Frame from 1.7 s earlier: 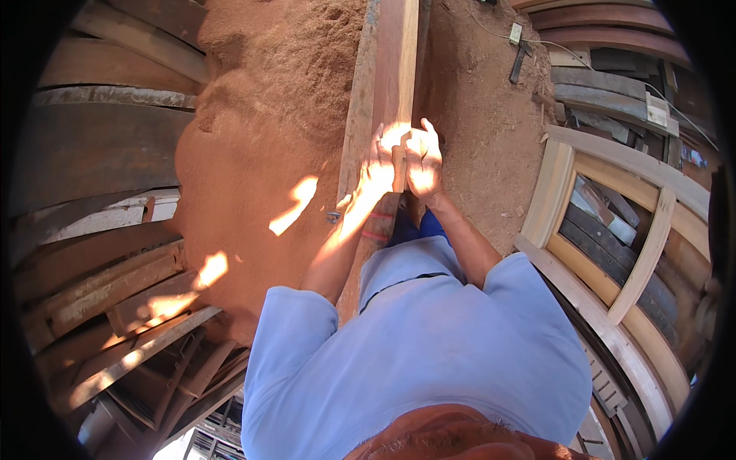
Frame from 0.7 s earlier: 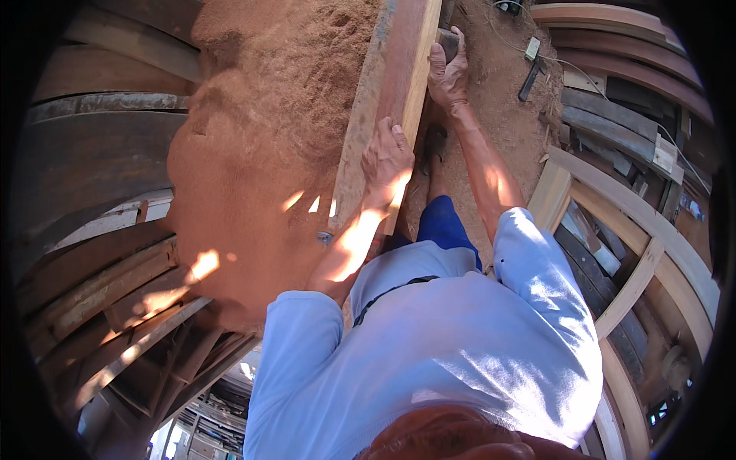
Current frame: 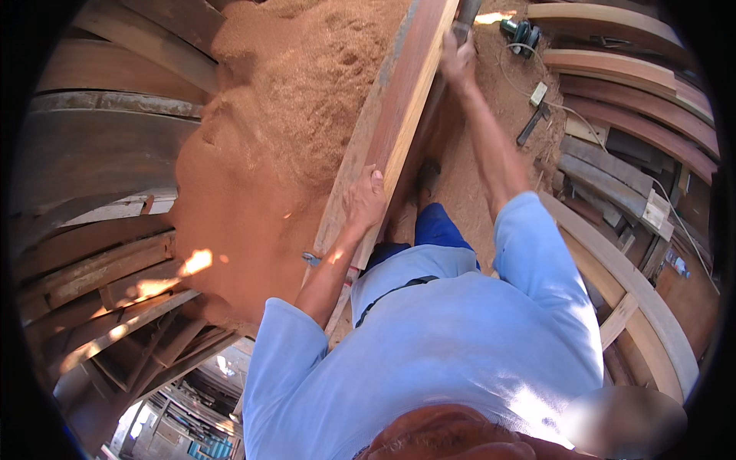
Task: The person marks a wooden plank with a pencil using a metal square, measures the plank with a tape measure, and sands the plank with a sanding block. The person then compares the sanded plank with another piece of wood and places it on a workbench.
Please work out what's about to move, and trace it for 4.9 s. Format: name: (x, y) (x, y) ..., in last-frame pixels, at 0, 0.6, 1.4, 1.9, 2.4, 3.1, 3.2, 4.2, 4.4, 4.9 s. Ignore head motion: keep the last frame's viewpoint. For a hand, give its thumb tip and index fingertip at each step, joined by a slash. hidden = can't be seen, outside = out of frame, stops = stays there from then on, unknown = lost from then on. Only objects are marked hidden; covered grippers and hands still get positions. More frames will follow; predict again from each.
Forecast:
long reddish wooden plank with pale edge: (405, 103) (415, 84) (423, 55) (430, 49) (415, 48) (451, 30) (452, 26) (461, 13) (470, 9) outside
wooden sanding block: (459, 34) (465, 20) (471, 4) outside (499, 55) outside outside outside outside outside
left hand: (380, 171)/(374, 164) (405, 101)/(397, 107) (406, 103)/(399, 107) (400, 118)/(390, 115) (388, 88)/(364, 86) (473, 9)/outside (474, 9)/outside outside outside outside
right hand: (448, 35)/(459, 30) (450, 18)/(465, 16) outside outside (504, 35)/(496, 40) outside outside outside outside outside

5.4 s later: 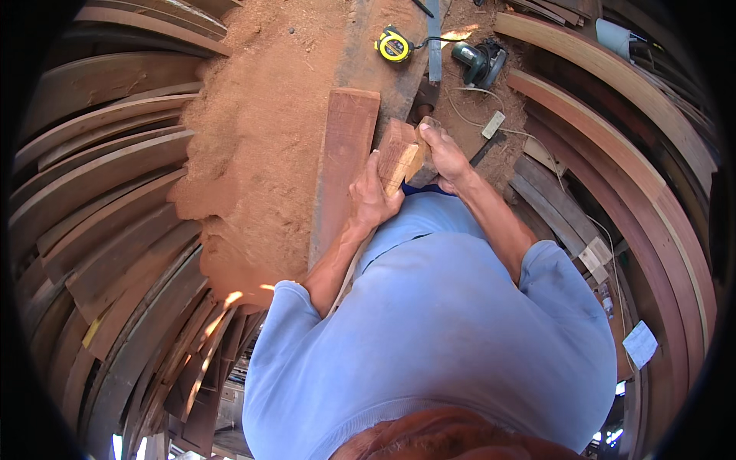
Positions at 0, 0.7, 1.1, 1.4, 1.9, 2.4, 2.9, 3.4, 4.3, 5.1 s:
long reddish wooden plank with pale edge: (357, 255) (358, 252) (363, 244) (358, 235) (363, 216) (361, 208) (360, 213) (354, 237) (349, 256) (351, 246)
wooden sanding block: (423, 149) (412, 143) (426, 136) (434, 129) (430, 145) (437, 123) (448, 117) (438, 123) (439, 140) (439, 92)
left hand: (397, 189)/(375, 150) (395, 188)/(374, 150) (400, 180)/(379, 143) (383, 192)/(350, 158) (357, 255)/(343, 237) (330, 285)/(320, 272) (353, 238)/(339, 222) (397, 199)/(367, 163) (389, 209)/(365, 175) (386, 210)/(364, 179)
right hand: (421, 123)/(410, 127) (408, 116)/(403, 126) (434, 118)/(417, 118) (435, 110)/(429, 97) (412, 149)/(432, 125) (419, 123)/(436, 105) (457, 92)/(446, 88) (435, 100)/(433, 90) (424, 143)/(448, 118) (441, 92)/(452, 78)

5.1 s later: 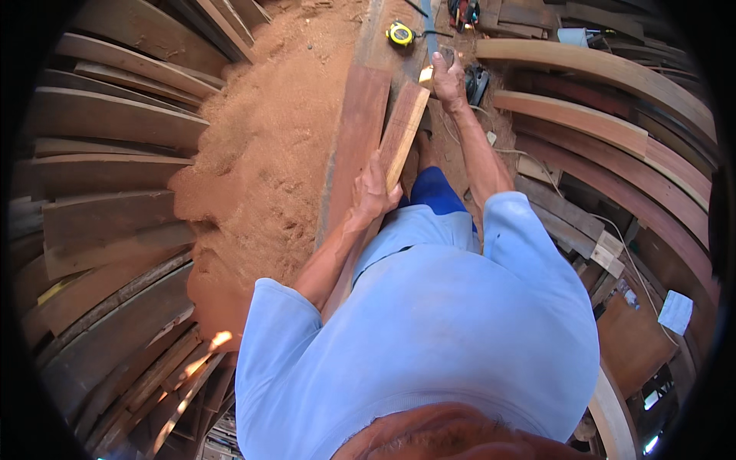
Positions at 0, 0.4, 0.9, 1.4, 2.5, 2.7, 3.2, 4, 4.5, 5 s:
long reddish wooden plank with pale edge: (363, 230) (366, 207) (360, 254) (347, 256) (350, 246) (346, 263) (345, 276) (353, 211) (339, 253) (345, 276)
wooden sanding block: (438, 66) (412, 62) (354, 129) (353, 140) (344, 228) (335, 253) (327, 270) (399, 232) (377, 258) (368, 300)
left hand: (399, 188)/(378, 151) (397, 167)/(372, 145) (366, 259)/(377, 246) (341, 262)/(338, 249) (343, 254)/(347, 242) (336, 291)/(338, 283) (320, 336)/(323, 332) (314, 334)/(311, 329) (333, 338)/(315, 324) (324, 351)/(319, 334)
right hand: (441, 60)/(447, 56) (394, 71)/(406, 39) (342, 145)/(341, 130) (343, 158)/(345, 151) (353, 242)/(331, 226) (345, 268)/(319, 246) (332, 287)/(313, 261) (390, 222)/(383, 225) (371, 248)/(365, 249) (365, 293)/(359, 290)

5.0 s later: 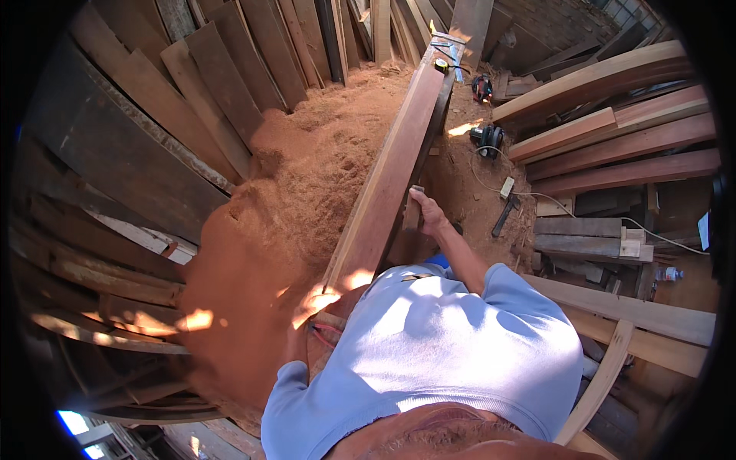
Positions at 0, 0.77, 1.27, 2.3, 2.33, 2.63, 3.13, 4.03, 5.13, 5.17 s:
long reddish wooden plank with pale edge: (393, 184) (388, 185) (421, 154) (550, 53) (549, 49) (551, 38) (538, 19) (519, 75) (533, 79) (533, 82)
wooden sanding block: (413, 208) (419, 169) (458, 149) (626, 97) (625, 92) (620, 86) (607, 56) (603, 76) (592, 66) (591, 65)
left hand: (336, 301)/(337, 285) (333, 286)/(321, 243) (393, 273)/(379, 181) (542, 110)/outside (544, 107)/outside (545, 104)/outside (533, 79)/outside (510, 133)/outside (518, 132)/(518, 0) (517, 133)/(519, 1)
right hand: (413, 187)/(406, 193) (433, 145)/(421, 144) (471, 122)/(454, 117) (657, 88)/(637, 33) (654, 84)/(634, 33) (631, 75)/(629, 30) (628, 31)/outside (639, 60)/(619, 25) (603, 40)/(588, 15) (601, 38)/(587, 13)

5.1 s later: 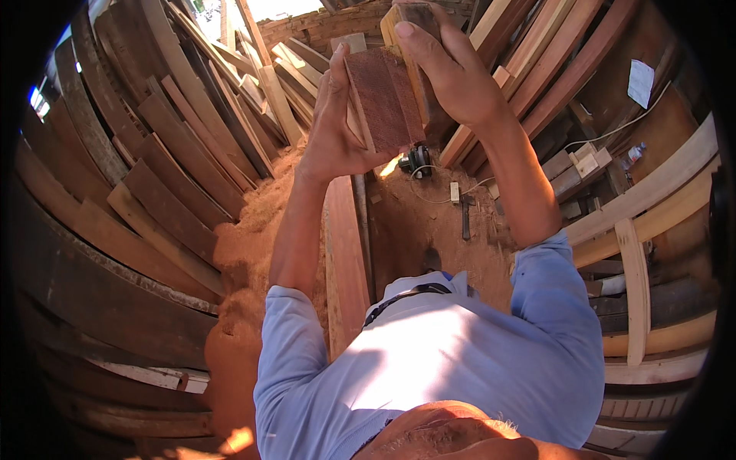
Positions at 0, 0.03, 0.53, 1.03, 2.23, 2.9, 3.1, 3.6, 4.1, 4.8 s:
long reddish wooden plank with pale edge: (385, 100) (386, 102) (390, 119) (381, 163) (350, 230) (346, 246) (345, 249) (343, 229) (350, 193) (347, 192)
wooden sanding block: (412, 58) (410, 57) (414, 56) (425, 109) (389, 239) (372, 283) (368, 283) (346, 282) (405, 248) (448, 212)
left hand: (402, 146)/(341, 48) (402, 148)/(341, 49) (398, 164)/(347, 63) (386, 197)/(347, 107) (370, 300)/(349, 265) (344, 326)/(348, 315) (336, 331)/(342, 313) (327, 329)/(311, 319) (343, 260)/(315, 238) (339, 246)/(318, 238)
right hand: (401, 34)/(392, 20) (399, 33)/(390, 19) (390, 43)/(397, 17) (422, 77)/(410, 76) (388, 214)/(371, 216) (361, 272)/(352, 273) (356, 275)/(351, 271) (336, 284)/(337, 275) (400, 235)/(393, 243) (446, 204)/(439, 208)

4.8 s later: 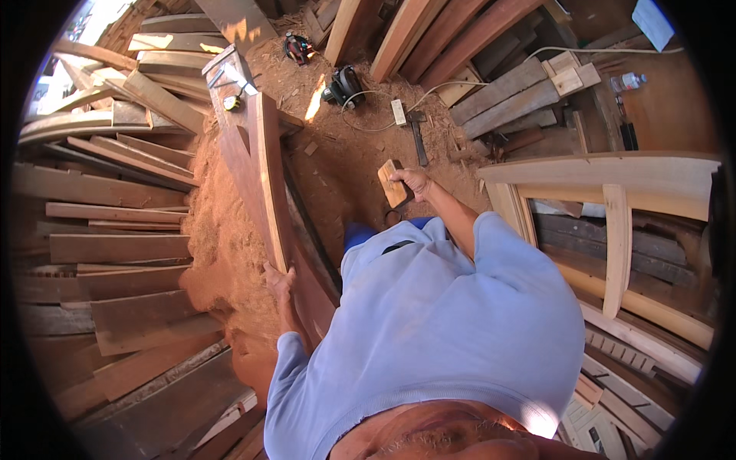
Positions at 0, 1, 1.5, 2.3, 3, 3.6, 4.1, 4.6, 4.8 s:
long reddish wooden plank with pale edge: (273, 195) (285, 199) (319, 188) (443, 74) (546, 43) (532, 67) (547, 69) (549, 80) (546, 103)
wooden sanding block: (394, 184) (350, 156) (362, 153) (513, 85) (605, 72) (543, 93) (508, 185) (489, 210) (487, 226)
left hand: (292, 265)/(268, 263) (288, 241)/(278, 217) (295, 220)/(300, 204) (382, 80)/(389, 108) (505, 41)/(504, 47) (528, 39)/(525, 32) (556, 48)/(549, 44) (567, 63)/(561, 57) (558, 98)/(553, 94)
right hand: (389, 177)/(383, 179) (345, 147)/(341, 148) (358, 133)/(345, 135) (509, 60)/(507, 57) (596, 48)/(612, 56) (529, 87)/(543, 85) (503, 175)/(506, 181) (490, 194)/(490, 206) (488, 212)/(489, 225)

